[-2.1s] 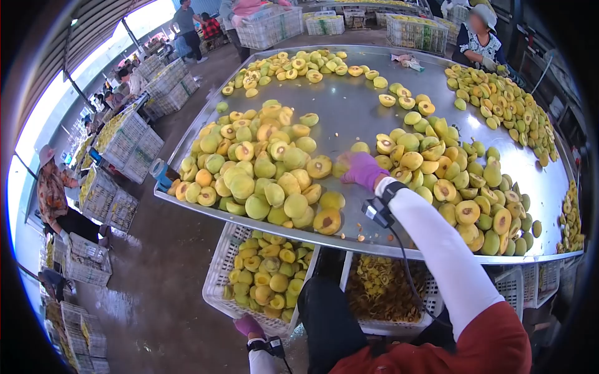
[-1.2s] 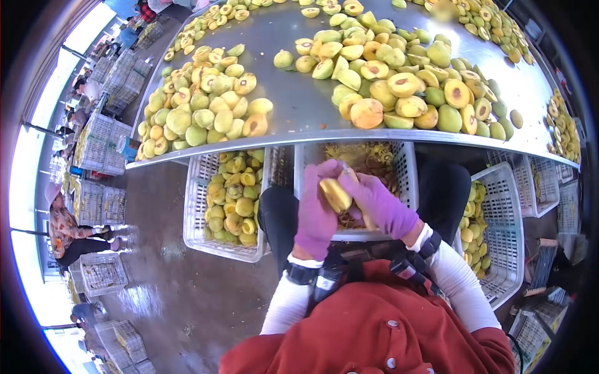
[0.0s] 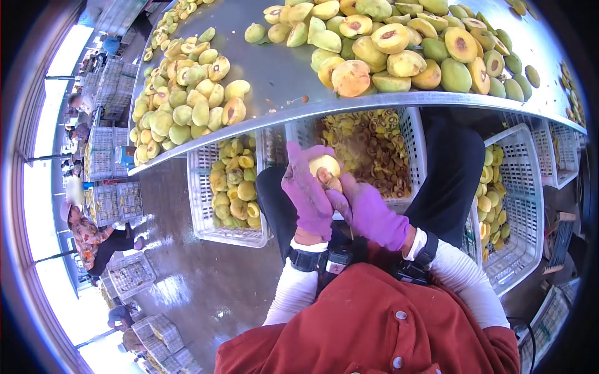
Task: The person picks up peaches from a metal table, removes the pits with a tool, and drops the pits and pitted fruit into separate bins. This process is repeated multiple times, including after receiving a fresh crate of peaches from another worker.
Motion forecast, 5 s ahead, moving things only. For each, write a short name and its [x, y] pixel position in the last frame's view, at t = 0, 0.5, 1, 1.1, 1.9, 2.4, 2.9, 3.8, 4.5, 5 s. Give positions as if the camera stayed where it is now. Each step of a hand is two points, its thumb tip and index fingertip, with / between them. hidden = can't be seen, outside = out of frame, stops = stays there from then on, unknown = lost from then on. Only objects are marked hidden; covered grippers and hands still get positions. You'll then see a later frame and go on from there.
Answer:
wooden-handled pitting tool: [337, 188] [349, 205] [305, 175] [272, 141] [91, 219] [73, 249] [137, 293] [152, 307] [166, 145] [269, 88]
yellow peach half: [324, 171] [324, 173] [246, 176] [162, 208] [114, 262] hidden hidden hidden hidden [267, 221]
white plastic crate: hidden [79, 78] [79, 78] [79, 78] [89, 267] [102, 287] [133, 313] [146, 316] [158, 262] [152, 247]
left hand: [301, 158]/[318, 151] [310, 158]/[318, 157] [232, 167]/[231, 163] [151, 208]/[151, 207] [112, 262]/[109, 262] [165, 290]/[165, 289] [192, 303]/[189, 303] [161, 310]/[155, 306] [208, 197]/[208, 190] [269, 220]/[266, 208]
right hand: [327, 195]/[339, 189] [333, 191]/[335, 213] [310, 157]/[310, 183] [275, 129]/[276, 154] [86, 218]/[88, 221] [76, 264]/[77, 263] [145, 295]/[140, 294] [151, 309]/[150, 304] [167, 159]/[162, 151] [256, 102]/[250, 97]

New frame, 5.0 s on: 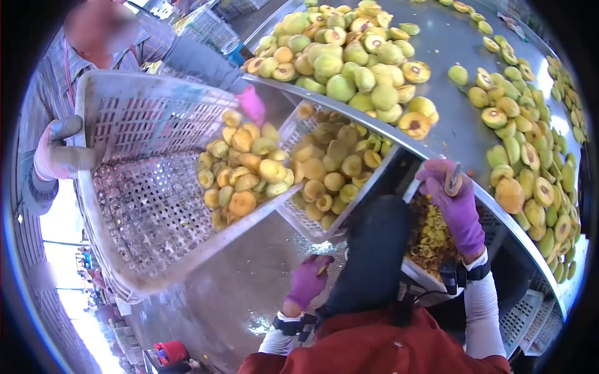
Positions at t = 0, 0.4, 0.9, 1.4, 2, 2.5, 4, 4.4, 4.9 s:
wooden-handled pitting tool: [454, 181] [475, 250] [447, 273] [446, 297] [473, 309] [435, 319] hidden [478, 275] [452, 292]
yellow peach half: [323, 268] [326, 266] [308, 260] [320, 262] [314, 265] hidden hidden hidden hidden
left hand: [324, 268]/[331, 257] [325, 270]/[332, 260] [311, 265]/[312, 253] [322, 266]/[321, 255] [318, 270]/[316, 260] [304, 217]/[289, 204] [294, 226]/[287, 219] [306, 184]/[303, 166] [310, 215]/[306, 203]
right hand: [430, 180]/[428, 167] [462, 250]/[464, 245] [438, 276]/[449, 265] [442, 299]/[448, 293] [466, 315]/[473, 309] [432, 322]/[438, 315] unknown

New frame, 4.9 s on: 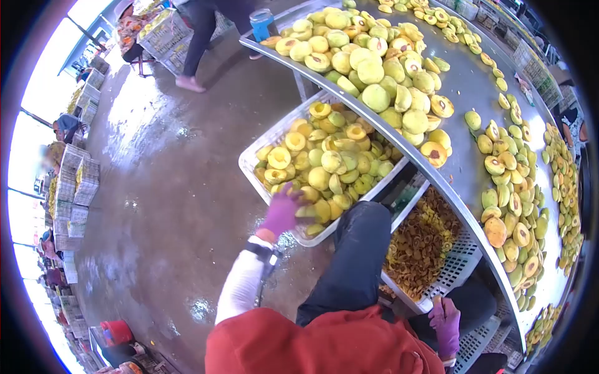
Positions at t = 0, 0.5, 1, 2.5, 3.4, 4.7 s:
wooden-handled pitting tool: [439, 305] [433, 299] [425, 278] hidden [474, 331] [474, 299]
yellow peach half: hidden hidden hidden hidden [505, 197] [481, 290]
left hand: [307, 215]/[304, 202] [306, 156]/[295, 146] [352, 207]/[354, 191] [499, 166]/[495, 148] [506, 212]/[509, 191] [493, 280]/[483, 283]
right hand: [438, 301]/[435, 306] [431, 296]/[429, 298] [418, 278]/[420, 275] [465, 294]/[463, 292] [466, 332]/[461, 326] [474, 303]/[460, 305]

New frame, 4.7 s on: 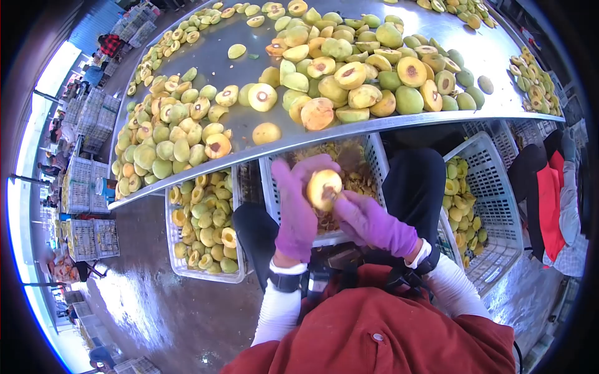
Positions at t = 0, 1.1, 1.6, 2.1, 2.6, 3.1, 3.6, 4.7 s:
wooden-handled pitting tool: [340, 199] hidden [325, 201] hidden hidden hidden hidden hidden

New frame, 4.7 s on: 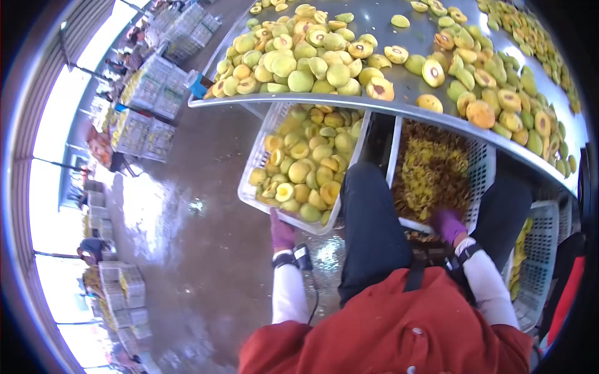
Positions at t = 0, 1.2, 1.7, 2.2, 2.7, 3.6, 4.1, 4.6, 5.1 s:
wooden-handled pitting tool: hidden hidden [454, 209] [506, 149] [485, 172] [469, 180] [468, 177] [474, 181] [497, 206]
pale yellow peach half: [433, 72] [433, 72] [433, 72] [455, 103] [457, 148] [464, 171] [464, 167] [463, 164] [473, 165]
left hand: [278, 210]/[284, 206] [326, 195]/[295, 189] [419, 76]/[406, 67] [461, 96]/[459, 91] [449, 130]/[456, 125] [481, 162]/[466, 148] [472, 151]/[468, 152] [469, 154]/[462, 146] [480, 153]/[475, 146]
right hand: [430, 220]/[433, 217] [445, 238]/[451, 225] [453, 216]/[453, 211] [502, 152]/[496, 150] [481, 177]/[481, 175] [466, 189]/[472, 186] [462, 184]/[466, 180] [471, 178]/[461, 184] [492, 178]/[485, 203]

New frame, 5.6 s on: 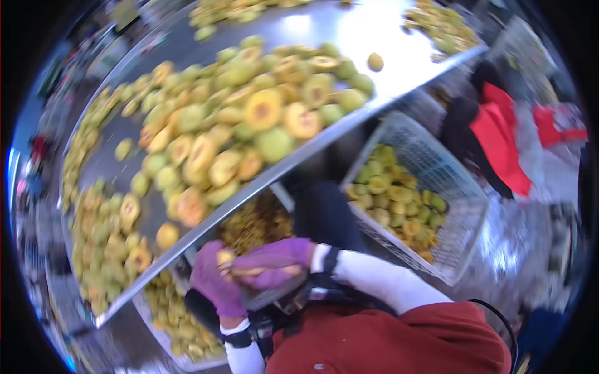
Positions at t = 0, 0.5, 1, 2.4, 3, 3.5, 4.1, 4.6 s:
wooden-handled pitting tool: [262, 271] [230, 237] [261, 246] [215, 263] [230, 264] [218, 283] [237, 256] [245, 244]
pale yellow peach half: [226, 261] [210, 266] hidden hidden hidden hidden hidden hidden
orange-yellow peach half: [168, 236] [168, 236] [168, 236] [190, 255] [209, 263] [195, 281] [187, 292] hidden
left hand: [227, 260]/[217, 243] [197, 278]/[191, 263] [203, 332]/[185, 335] [166, 249]/[174, 229] [174, 249]/[211, 243] [186, 280]/[186, 264] [168, 292]/[178, 281] [182, 331]/[175, 333]
right hand: [247, 263]/[260, 275] [225, 245]/[230, 244] [265, 260]/[271, 255] [212, 279]/[224, 265] [226, 278]/[237, 263] [211, 288]/[222, 292] [233, 262]/[240, 275] [242, 244]/[252, 248]

